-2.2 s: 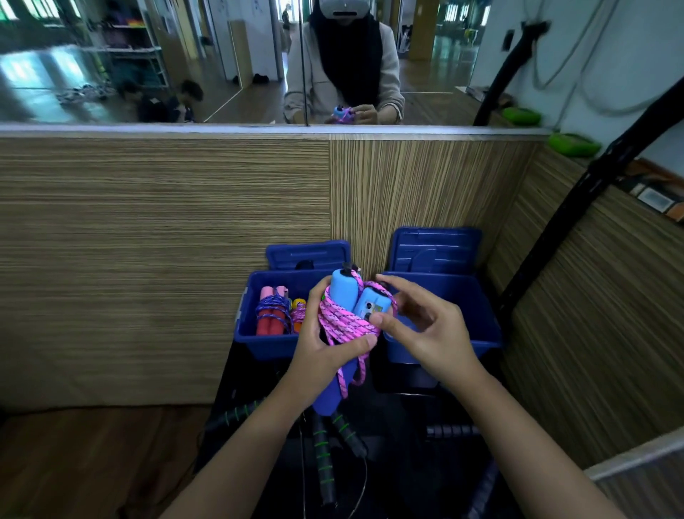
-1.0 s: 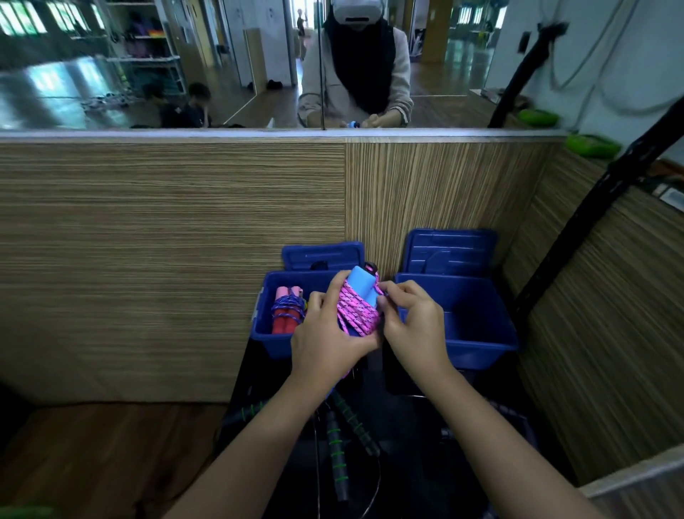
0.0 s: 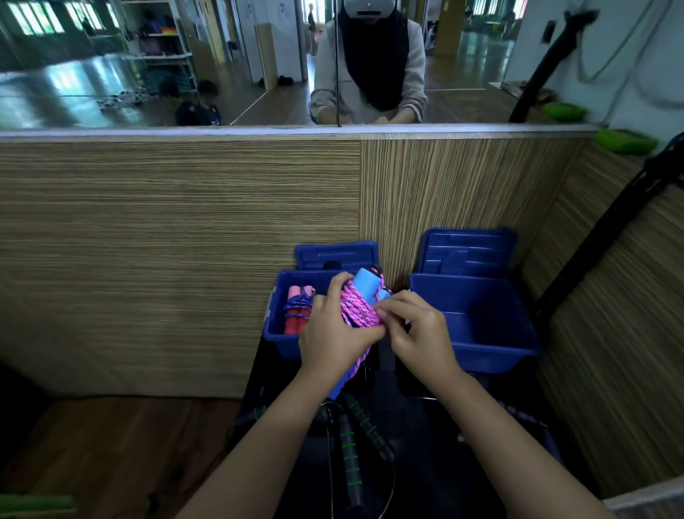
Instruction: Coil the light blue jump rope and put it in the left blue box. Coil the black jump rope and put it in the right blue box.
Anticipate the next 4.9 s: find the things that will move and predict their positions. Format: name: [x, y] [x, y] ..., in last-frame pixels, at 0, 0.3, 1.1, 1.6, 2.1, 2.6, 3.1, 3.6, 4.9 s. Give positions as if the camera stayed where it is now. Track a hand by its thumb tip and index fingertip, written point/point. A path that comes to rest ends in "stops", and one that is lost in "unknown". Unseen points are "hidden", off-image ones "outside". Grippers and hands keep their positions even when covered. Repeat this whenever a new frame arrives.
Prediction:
light blue jump rope with pink cord: [358, 315] [361, 313] [390, 321] [400, 331] [409, 356] [395, 368] [339, 303] [327, 307] [331, 308]
left hand: [385, 321]/[352, 272] [395, 313]/[354, 270] [389, 286]/[383, 284] [403, 298]/[387, 292] [402, 316]/[401, 324] [390, 334]/[381, 315] [316, 300]/[308, 285] [307, 313]/[304, 286] [332, 472]/[357, 455]
right hand: [383, 309]/[373, 303] [401, 310]/[397, 289] [389, 350]/[394, 282] [397, 372]/[403, 286] [414, 434]/[418, 307] [406, 427]/[402, 318] [332, 309]/[351, 272] [321, 310]/[340, 280] [379, 441]/[386, 424]

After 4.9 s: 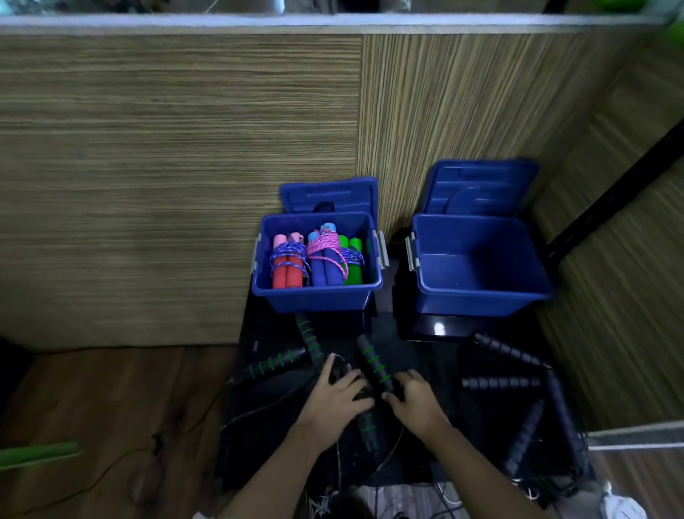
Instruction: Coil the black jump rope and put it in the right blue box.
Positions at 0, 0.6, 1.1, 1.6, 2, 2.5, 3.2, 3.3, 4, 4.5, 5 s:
black jump rope with green-striped handles: [372, 391] [342, 359] [341, 381] [329, 419] [364, 384] [382, 393] [381, 397] [382, 396] [372, 392] [410, 366] [454, 344]
left hand: [337, 423]/[362, 405] [317, 365]/[307, 368] [310, 395]/[310, 412] [310, 446]/[324, 457] [368, 401]/[361, 397] [383, 416]/[373, 409] [378, 400]/[356, 391] [376, 397]/[353, 383] [350, 387]/[330, 369] [392, 384]/[387, 374] [351, 456]/[366, 420]
right hand: [384, 391]/[390, 373] [388, 396]/[392, 377] [390, 413]/[391, 388] [357, 434]/[359, 408] [391, 411]/[388, 382] [400, 442]/[411, 384] [402, 455]/[406, 386] [403, 451]/[409, 388] [415, 427]/[413, 413] [402, 421]/[418, 397] [453, 398]/[470, 368]

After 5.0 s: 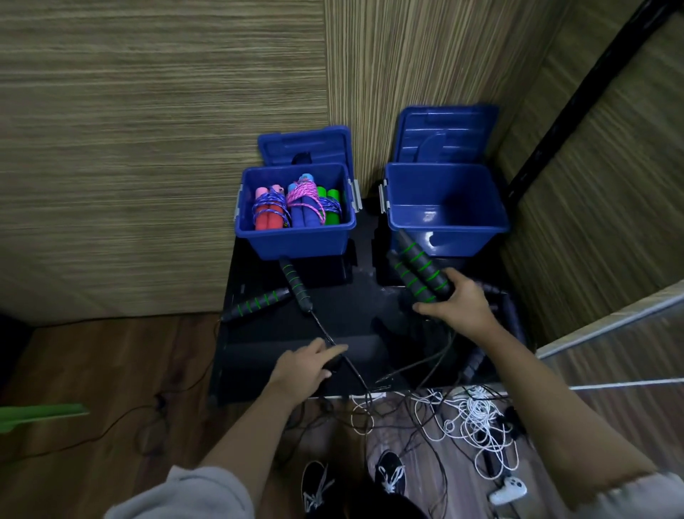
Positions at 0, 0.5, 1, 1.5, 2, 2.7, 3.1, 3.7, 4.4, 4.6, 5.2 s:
black jump rope with green-striped handles: [419, 272] [373, 310] [367, 304] [396, 306] [399, 313] [381, 318] [380, 301] [326, 287] [377, 296] [406, 283] [397, 312]
black jump rope with green-striped handles: [278, 295] [279, 295] [287, 292] [348, 307] [347, 315] [329, 312] [283, 299] [314, 309] [283, 294] [252, 299] [267, 315]
left hand: [329, 370]/[342, 341] [319, 353]/[325, 345] [314, 297]/[302, 305] [393, 330]/[381, 330] [371, 331]/[347, 322] [325, 322]/[321, 311] [273, 307]/[271, 296] [299, 296]/[332, 304] [290, 303]/[299, 310] [250, 304]/[257, 315] [285, 348]/[265, 344]
right hand: [413, 309]/[429, 285] [367, 340]/[387, 328] [363, 321]/[387, 322] [406, 333]/[418, 318] [414, 332]/[424, 316] [363, 334]/[361, 309] [370, 316]/[369, 287] [324, 309]/[319, 276] [364, 288]/[368, 293] [404, 268]/[401, 274] [385, 341]/[398, 323]

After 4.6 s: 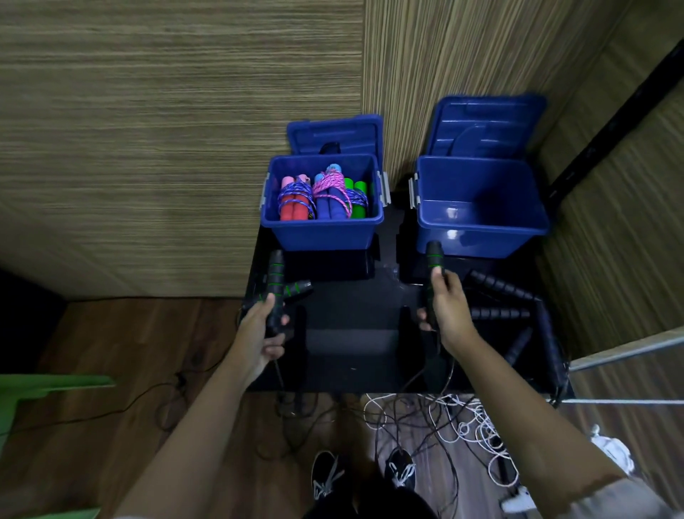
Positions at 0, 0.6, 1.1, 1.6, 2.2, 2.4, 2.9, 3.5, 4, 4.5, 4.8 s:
black jump rope with green-striped handles: [435, 284] [421, 312] [353, 339] [365, 344] [380, 347] [381, 350] [382, 352] [359, 199] [319, 183] [234, 148] [347, 246]
black jump rope with green-striped handles: [276, 291] [291, 303] [291, 311] [270, 358] stops
left hand: [273, 296]/[280, 307] [305, 341]/[285, 335] [309, 350]/[286, 325] [354, 362]/[348, 319] [373, 360]/[367, 319] [377, 364]/[369, 320] [378, 367]/[367, 325] [373, 200]/[357, 167] [334, 172]/[315, 154] [264, 144]/[241, 120] [359, 261]/[378, 224]
right hand: [434, 268]/[430, 274] [408, 341]/[421, 323] [362, 368]/[359, 338] [381, 374]/[374, 344] [396, 366]/[406, 337] [401, 372]/[406, 350] [412, 361]/[402, 343] [400, 239]/[386, 238] [360, 266]/[357, 284] [418, 254]/[413, 267] [441, 207]/[441, 218]

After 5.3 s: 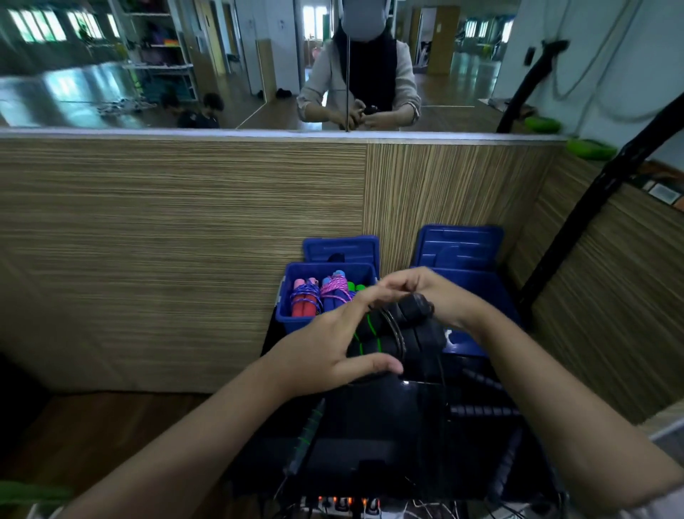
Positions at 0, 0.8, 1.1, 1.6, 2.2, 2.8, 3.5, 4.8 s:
black jump rope with green-striped handles: [393, 332] [346, 348] [359, 334] [302, 282] [319, 331] [358, 345] [308, 345] [336, 376]
left hand: [399, 367]/[396, 295] [343, 364]/[342, 323] [356, 354]/[347, 304] [301, 282]/[293, 260] [327, 328]/[313, 313] [360, 362]/[359, 309] [312, 349]/[308, 318] [329, 385]/[336, 345]
right hand: [376, 300]/[367, 303] [357, 314]/[353, 319] [352, 300]/[343, 303] [319, 356]/[310, 365] [330, 361]/[331, 359] [359, 314]/[356, 326] [341, 348]/[342, 351] [342, 341]/[331, 341]

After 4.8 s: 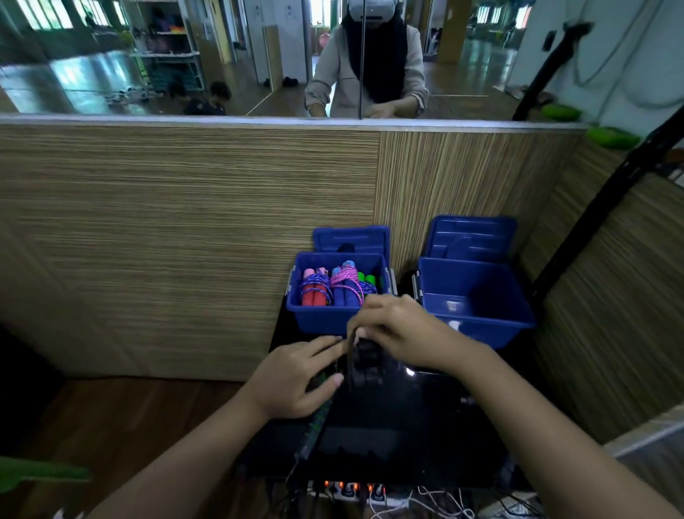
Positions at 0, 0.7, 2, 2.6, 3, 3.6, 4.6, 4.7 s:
black jump rope with green-striped handles: [351, 364] [317, 300] [327, 321] [324, 328] [345, 355] [352, 363] [348, 346] [347, 341]
left hand: [344, 372]/[350, 333] [326, 306]/[305, 273] [330, 334]/[317, 293] [337, 341]/[314, 305] [356, 371]/[343, 326] [361, 379]/[365, 334] [369, 357]/[357, 319] [365, 351]/[353, 314]
right hand: [357, 329]/[346, 329] [352, 353]/[342, 336] [358, 349]/[347, 350] [359, 374]/[352, 370] [364, 337]/[372, 346] [370, 322]/[380, 341] [370, 329]/[375, 331] [373, 330]/[372, 323]

